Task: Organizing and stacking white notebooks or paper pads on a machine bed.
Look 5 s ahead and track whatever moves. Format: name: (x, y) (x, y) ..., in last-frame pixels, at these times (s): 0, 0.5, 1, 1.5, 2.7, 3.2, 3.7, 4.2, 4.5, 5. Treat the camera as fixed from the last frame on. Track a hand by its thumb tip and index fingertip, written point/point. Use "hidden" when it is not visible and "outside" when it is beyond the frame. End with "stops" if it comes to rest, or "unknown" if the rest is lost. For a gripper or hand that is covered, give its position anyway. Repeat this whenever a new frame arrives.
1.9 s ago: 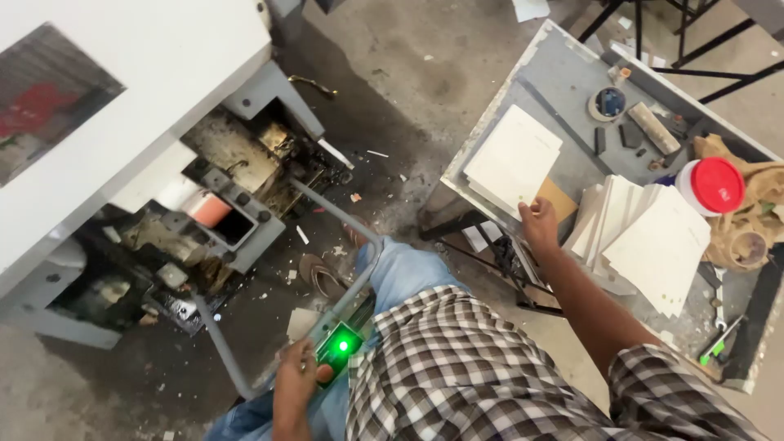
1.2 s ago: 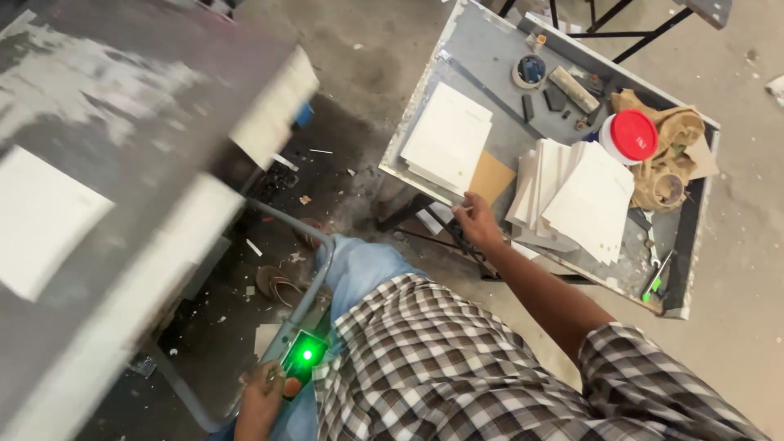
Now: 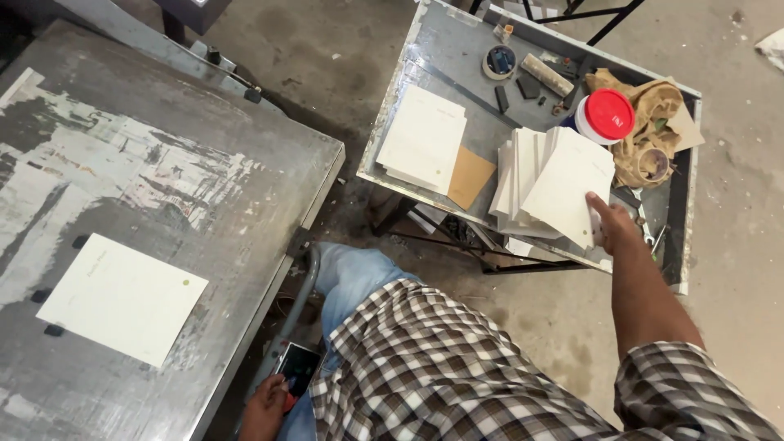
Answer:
stack of white printed sheets: (568, 186) (569, 188) (574, 184) (422, 158) (239, 211) (241, 209) (240, 207) (232, 205) (243, 211) (242, 212)
left hand: (285, 387)/(282, 376) (283, 390)/(279, 379) (286, 392)/(281, 378) (294, 339)/(278, 310) (245, 247)/(165, 215) (236, 244)/(182, 218) (246, 250)/(157, 218) (165, 226)/(173, 219) (196, 245)/(144, 228) (216, 256)/(128, 231)
right hand: (591, 195)/(605, 207) (584, 197)/(593, 208) (590, 191)/(592, 187) (446, 186)/(440, 157) (274, 224)/(245, 165) (264, 222)/(254, 197) (274, 230)/(257, 194) (266, 226)/(252, 204) (266, 210)/(252, 195) (269, 209)/(253, 197)

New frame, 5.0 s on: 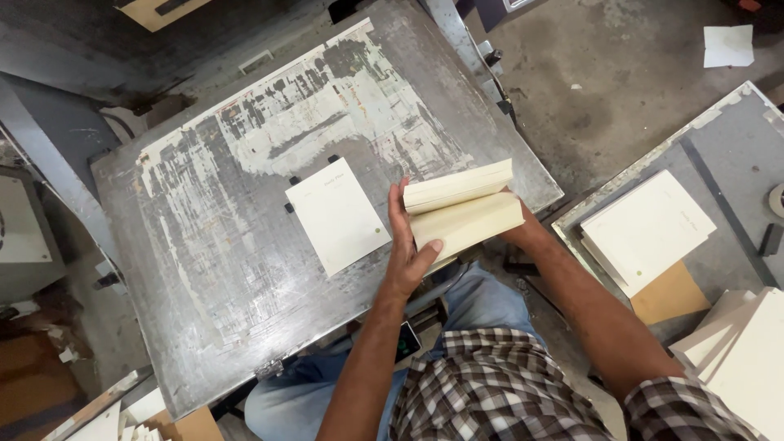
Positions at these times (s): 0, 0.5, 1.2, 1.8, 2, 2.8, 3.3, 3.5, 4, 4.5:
stack of white printed sheets: (462, 208) (463, 206) (452, 191) (462, 200) (457, 194) (456, 195) (460, 200) (461, 200) (482, 204) (485, 219)
left hand: (438, 242)/(392, 184) (453, 272)/(395, 186) (443, 226)/(397, 163) (440, 223)/(422, 190) (441, 223)/(421, 188) (441, 223)/(401, 171) (443, 227)/(420, 192) (443, 230)/(417, 191) (441, 204)/(433, 187) (460, 273)/(453, 286)
right hand: (476, 212)/(470, 194) (473, 212)/(469, 194) (467, 231)/(479, 183) (471, 226)/(475, 200) (494, 223)/(497, 148) (472, 217)/(481, 139) (489, 215)/(478, 162) (491, 215)/(482, 166) (534, 182)/(533, 174) (532, 203)/(542, 204)

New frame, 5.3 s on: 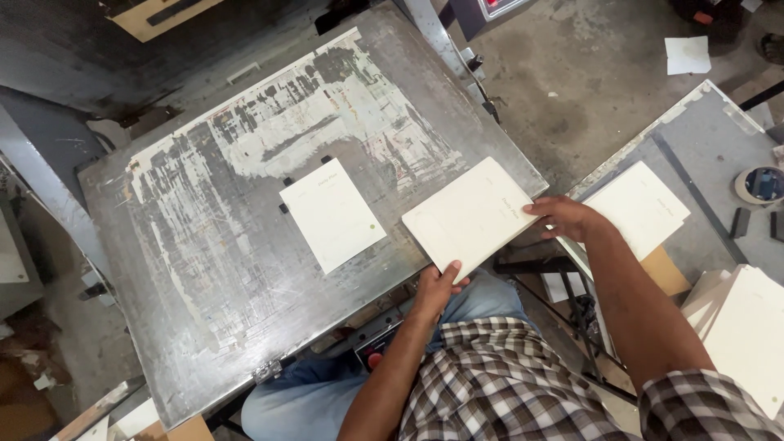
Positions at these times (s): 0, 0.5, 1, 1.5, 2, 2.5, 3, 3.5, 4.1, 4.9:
stack of white printed sheets: (470, 218) (468, 217) (488, 199) (477, 203) (463, 209) (464, 212) (466, 213) (462, 209) (464, 161) (456, 179)
left hand: (457, 262)/(460, 264) (459, 255)/(461, 254) (541, 255)/(475, 211) (567, 262)/(503, 207) (610, 318)/(599, 252) (436, 264)/(434, 292) (435, 253)/(448, 256) (425, 226)/(440, 244) (425, 215)/(416, 203) (414, 217)/(400, 205)
right hand: (526, 208)/(533, 205) (518, 212)/(529, 211) (517, 211)/(528, 212) (526, 210)/(525, 210) (511, 207)/(523, 213) (516, 209)/(530, 209) (516, 210)/(535, 208) (511, 208)/(528, 206) (497, 177)/(511, 156) (488, 196)/(505, 165)

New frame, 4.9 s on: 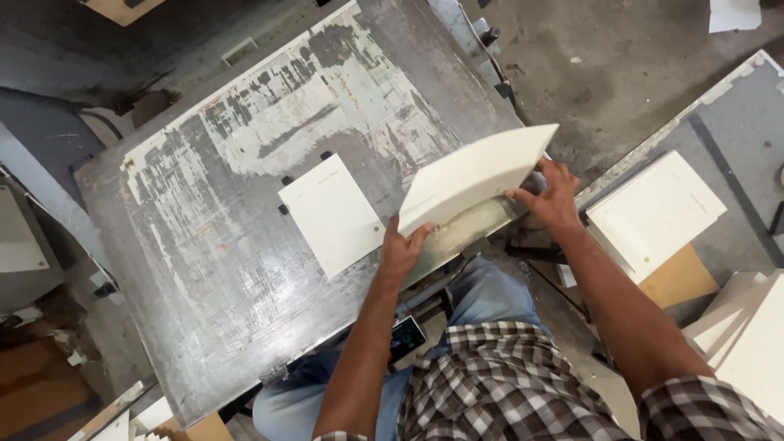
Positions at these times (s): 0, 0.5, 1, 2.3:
stack of white printed sheets: (475, 179) (476, 181) (628, 223) (691, 214)
left hand: (429, 223)/(414, 208) (445, 223)/(439, 216) (595, 276)/(596, 266) (648, 273)/(678, 251)
right hand: (510, 196)/(529, 161) (533, 197)/(537, 169) (699, 238)/(733, 205) (749, 232)/(780, 196)

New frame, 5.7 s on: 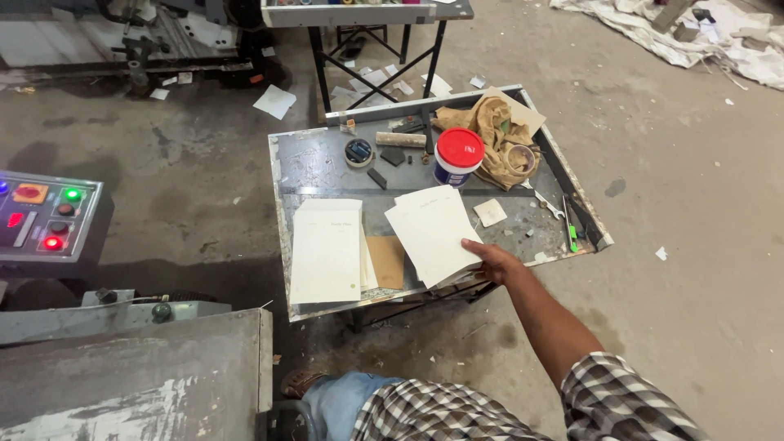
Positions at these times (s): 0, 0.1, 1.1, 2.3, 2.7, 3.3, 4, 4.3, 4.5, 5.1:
stack of white printed sheets: (434, 234) (436, 234) (432, 229) hidden hidden outside outside (176, 425) (181, 421) outside

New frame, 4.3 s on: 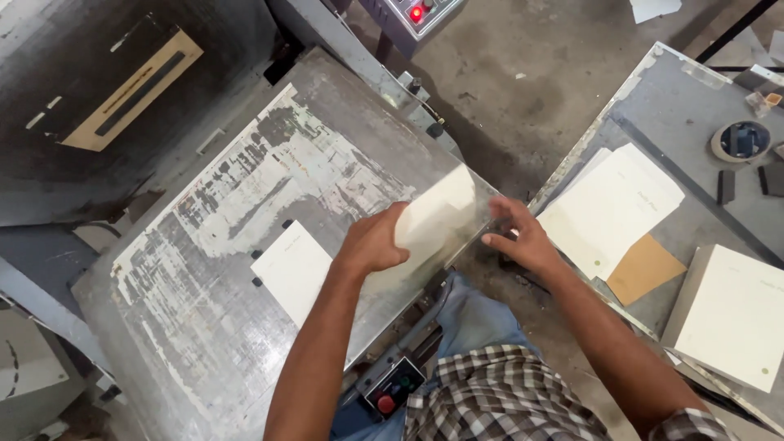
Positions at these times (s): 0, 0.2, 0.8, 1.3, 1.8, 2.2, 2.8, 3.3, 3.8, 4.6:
stack of white printed sheets: (431, 224) (430, 223) (413, 226) (418, 227) (410, 221) (409, 226) (419, 241) (411, 236) (422, 232) (419, 267)
left hand: (407, 254)/(406, 206) (402, 251)/(405, 205) (380, 272)/(358, 206) (399, 279)/(355, 228) (386, 266)/(356, 230) (386, 266)/(368, 236) (395, 272)/(393, 260) (465, 266)/(413, 235) (461, 304)/(431, 260) (388, 302)/(373, 268)
right hand: (487, 239)/(492, 204) (471, 235)/(484, 176) (460, 229)/(458, 176) (454, 234)/(455, 173) (444, 229)/(452, 177) (448, 227)/(449, 186) (451, 221)/(462, 200) (448, 216)/(468, 190) (451, 214)/(463, 199) (455, 279)/(454, 220)

